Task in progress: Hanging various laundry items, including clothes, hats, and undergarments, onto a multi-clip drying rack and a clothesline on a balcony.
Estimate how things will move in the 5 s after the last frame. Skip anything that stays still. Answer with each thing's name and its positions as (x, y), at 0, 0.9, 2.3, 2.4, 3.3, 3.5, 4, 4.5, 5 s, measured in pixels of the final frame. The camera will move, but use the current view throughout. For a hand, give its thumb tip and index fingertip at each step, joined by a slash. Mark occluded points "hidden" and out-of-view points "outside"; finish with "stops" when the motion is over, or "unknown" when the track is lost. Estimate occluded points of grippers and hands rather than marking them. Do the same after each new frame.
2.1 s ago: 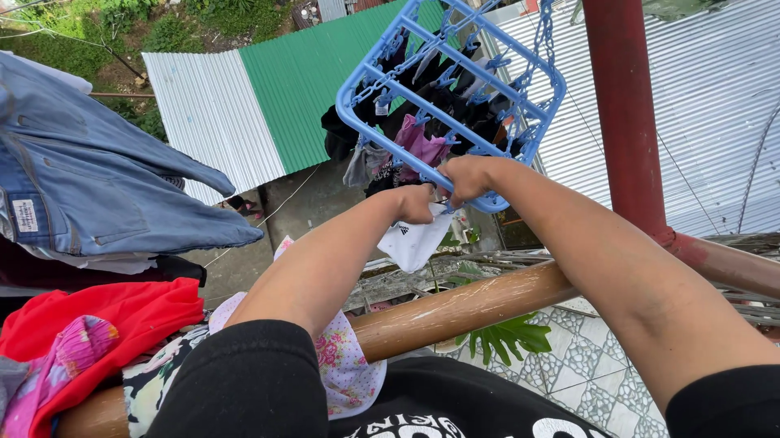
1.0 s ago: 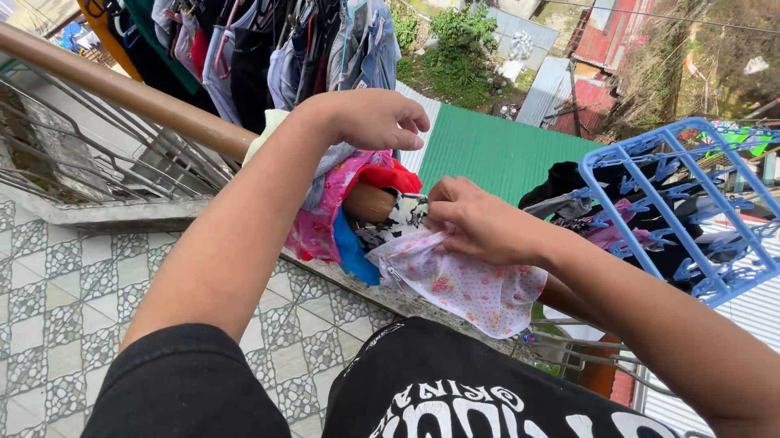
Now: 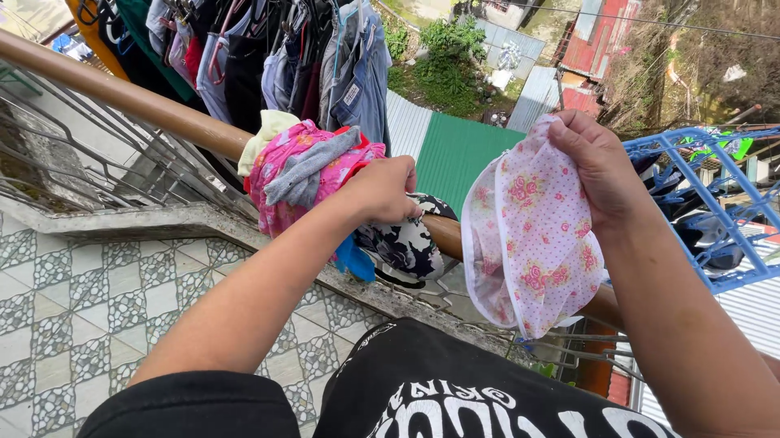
blue plastic multi-clip drying rack: (707, 209) (707, 209) (655, 205) (657, 204) (643, 207) (638, 204) (646, 202) (646, 205) (657, 196)
pale pink floral underwear: (531, 231) (628, 207) (599, 286) (600, 292) (628, 297) (625, 292) (631, 286) (628, 288) (626, 291)
black and white floral bra: (408, 243) (564, 127) (511, 159) (518, 158) (502, 229) (502, 207) (514, 250) (526, 201) (529, 218)
left hand: (413, 215)/(402, 186) (512, 29)/(527, 9) (499, 157)/(507, 148) (504, 156)/(513, 147) (513, 225)/(510, 220) (524, 228)/(526, 218) (545, 246)/(548, 237) (551, 232)/(555, 227) (533, 215)/(536, 203)
right hand: (556, 124)/(546, 127) (747, 105)/(722, 116) (577, 205)/(597, 196) (576, 208)/(593, 194) (575, 220)/(581, 212) (572, 216)/(581, 210) (578, 219)/(582, 206) (578, 221)/(585, 213) (626, 223)/(641, 228)

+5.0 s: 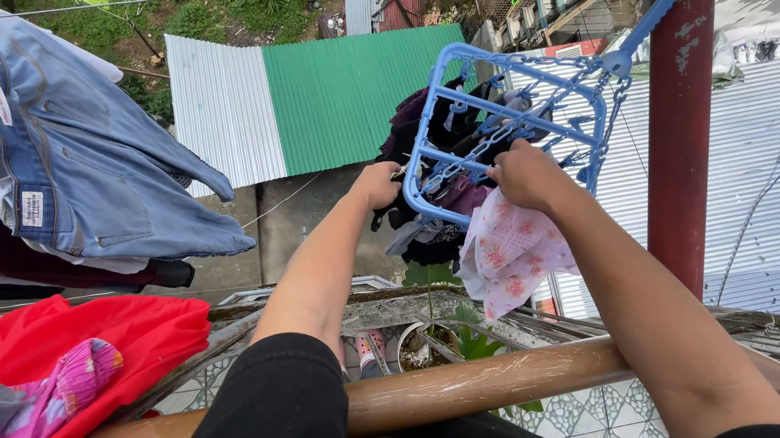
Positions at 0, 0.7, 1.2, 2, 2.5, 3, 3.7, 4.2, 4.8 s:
blue plastic multi-clip drying rack: (506, 131) (529, 169) (506, 158) (516, 169) (522, 165) (506, 148) (518, 156) (513, 150) (507, 163)
pale pink floral underwear: (512, 249) (372, 180) (308, 257) (369, 277) (377, 240) (381, 270) (374, 259) (378, 255) (383, 247)
black and white floral bra: (392, 201) hidden hidden (465, 114) stops
left hand: (399, 186)/(397, 169) (337, 100)/(331, 82) (359, 224)/(372, 214) (393, 238)/(383, 241) (401, 219)/(403, 218) (421, 238)/(416, 221) (402, 242)/(403, 229) (404, 244)/(405, 236) (394, 235)/(384, 205)
right hand: (486, 174)/(503, 170) (533, 184)/(533, 191) (508, 260)/(516, 238) (435, 230)/(422, 206) (429, 229)/(429, 207) (425, 230)/(429, 219) (424, 230)/(437, 214) (423, 232)/(437, 218) (429, 235)/(438, 203)

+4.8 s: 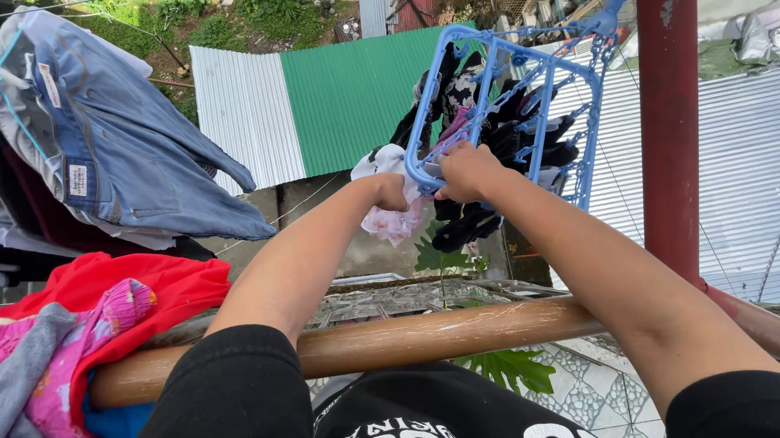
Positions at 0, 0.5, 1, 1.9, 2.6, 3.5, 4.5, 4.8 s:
blue plastic multi-clip drying rack: (505, 119) (409, 250) (409, 250) (409, 250) (409, 250) (409, 250) (409, 250) (589, 148)
pale pink floral underwear: (395, 219) (422, 202) stops
pale yellow underwear: hidden outside outside outside (27, 208) (502, 151) (511, 174) (439, 227)
small grey garment: (33, 359) (30, 350) (27, 341) (96, 271) (119, 120) (566, 131) (595, 171) (491, 250)
left hand: (404, 206)/(395, 181) (219, 124)/(212, 103) (0, 261)/outside outside (68, 82)/(50, 82) (579, 83)/(559, 78) (546, 152)/(552, 130) (495, 246)/(496, 235)
right hand: (436, 199)/(444, 170) (235, 140)/(245, 123) (26, 369)/outside (94, 325)/(55, 280) (98, 59)/(97, 60) (580, 105)/(577, 100) (640, 157)/(635, 164) (572, 208)/(579, 193)

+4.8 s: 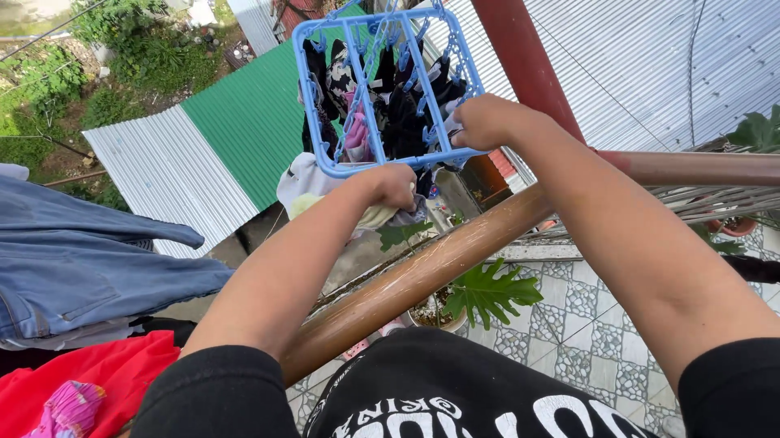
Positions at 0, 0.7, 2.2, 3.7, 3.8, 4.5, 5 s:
blue plastic multi-clip drying rack: (390, 91) (380, 81) (374, 87) (375, 67) (375, 67) (375, 67) (384, 85)
pale yellow underwear: (353, 213) (391, 240) (385, 239) (390, 138) (400, 142) (326, 67) (231, 102)
small grey garment: (412, 213) (413, 206) (397, 208) (410, 166) stops
left hand: (410, 208)/(410, 197) (419, 207)/(407, 189) (398, 203)/(395, 203) (336, 76)/(333, 92) (347, 115)/(338, 118) (271, 2)/outside (220, 98)/(211, 89)
right hand: (455, 144)/(458, 127) (433, 188)/(428, 175) (406, 195)/(409, 186) (411, 127)/(419, 121) (420, 122)/(415, 111) (423, 96)/(425, 94) (345, 139)/(352, 132)

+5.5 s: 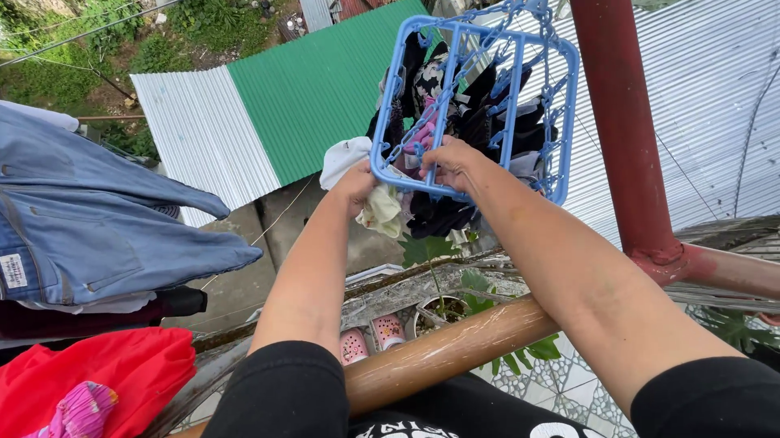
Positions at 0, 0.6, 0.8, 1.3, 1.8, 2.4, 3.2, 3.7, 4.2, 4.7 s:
blue plastic multi-clip drying rack: (475, 109) (465, 97) (456, 97) (461, 100) (460, 98) (443, 107) outside stops
pale yellow underwear: (381, 209) (419, 180) (416, 183) (412, 189) (419, 186) (414, 186) hidden hidden hidden hidden
red garment with blue part: (110, 371) (110, 371) (110, 371) (110, 371) (110, 371) (110, 371) (110, 371) (59, 334) (63, 262) (160, 59)
bright pink patterned shorts: (76, 414) (76, 414) (76, 414) (76, 414) (76, 414) (76, 414) (76, 414) (17, 431) outside outside
left hand: (388, 174)/(394, 168) (417, 165)/(420, 163) (422, 168)/(428, 169) (417, 177)/(412, 182) (410, 174)/(409, 181) (412, 183)/(420, 189) (39, 343)/outside outside outside (52, 324)/(26, 336)
right hand: (422, 164)/(428, 144) (429, 172)/(432, 168) (424, 169)/(429, 166) (427, 172)/(431, 160) (427, 175)/(430, 165) (427, 181)/(459, 171) (30, 296)/(113, 268) outside/(28, 329) outside outside

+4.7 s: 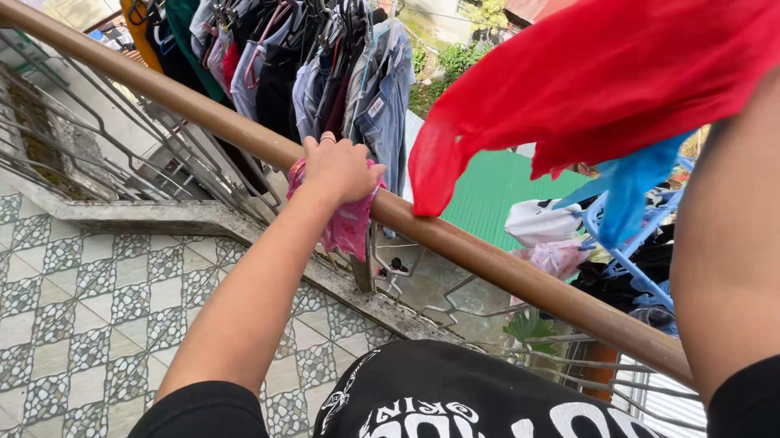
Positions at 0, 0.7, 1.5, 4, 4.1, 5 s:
red garment with blue part: (585, 91) (511, 118) (605, 204) (585, 218) (578, 215) (536, 236)
bright pink patterned shorts: (345, 213) (333, 197) stops
left hand: (382, 160)/(358, 156) (502, 111)/(497, 91) (612, 140)/(612, 145) unknown
right hand: (684, 6)/outside (530, 119)/(520, 86) (685, 196)/(684, 172) (717, 199)/(708, 202) (686, 201)/(680, 202) (612, 209)/(613, 212)

